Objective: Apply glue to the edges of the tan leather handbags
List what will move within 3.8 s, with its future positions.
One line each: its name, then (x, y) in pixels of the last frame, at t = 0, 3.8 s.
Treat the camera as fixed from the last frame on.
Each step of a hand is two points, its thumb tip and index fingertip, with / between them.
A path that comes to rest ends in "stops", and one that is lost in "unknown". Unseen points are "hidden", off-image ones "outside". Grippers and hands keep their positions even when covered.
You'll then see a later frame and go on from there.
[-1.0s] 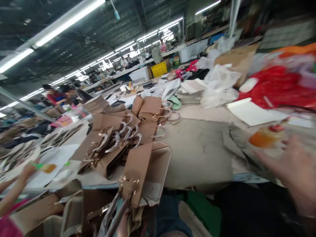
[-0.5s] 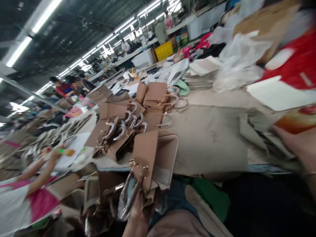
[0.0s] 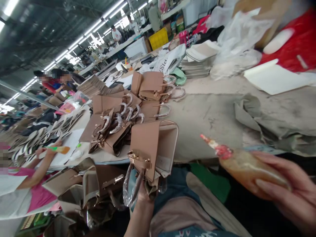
amber glue bottle with red nozzle: (249, 170) (221, 209)
right hand: (254, 183)/(255, 164) (220, 216)/(226, 197)

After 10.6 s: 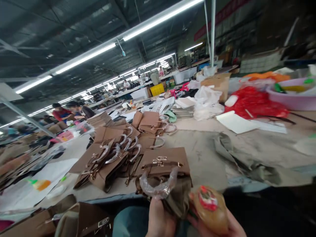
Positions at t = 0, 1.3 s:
left hand: (168, 186)/(170, 176) (174, 197)/(175, 186)

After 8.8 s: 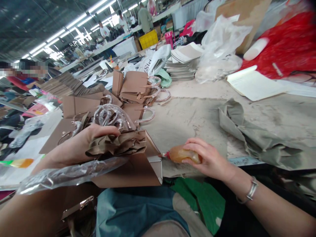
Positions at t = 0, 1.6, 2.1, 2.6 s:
amber glue bottle with red nozzle: (184, 155) (185, 159) (184, 167) (187, 168)
right hand: (186, 160)/(184, 151) (186, 162)/(185, 152) (194, 171)/(185, 165) (191, 172)/(187, 161)

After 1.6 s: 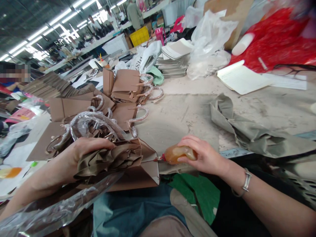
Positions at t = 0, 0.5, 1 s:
amber glue bottle with red nozzle: (179, 155) (178, 163) (181, 164)
left hand: (108, 162)/(115, 160) (107, 157)/(114, 157) (108, 179)/(115, 170)
right hand: (180, 158)/(178, 148) (188, 166)/(178, 161) (185, 167)/(180, 157)

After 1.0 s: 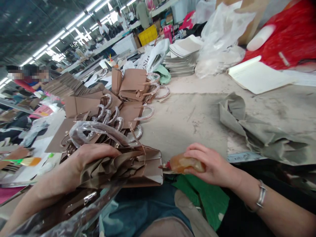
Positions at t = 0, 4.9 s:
amber glue bottle with red nozzle: (185, 165) (241, 112)
right hand: (189, 168)/(185, 158) (256, 110)/(246, 108)

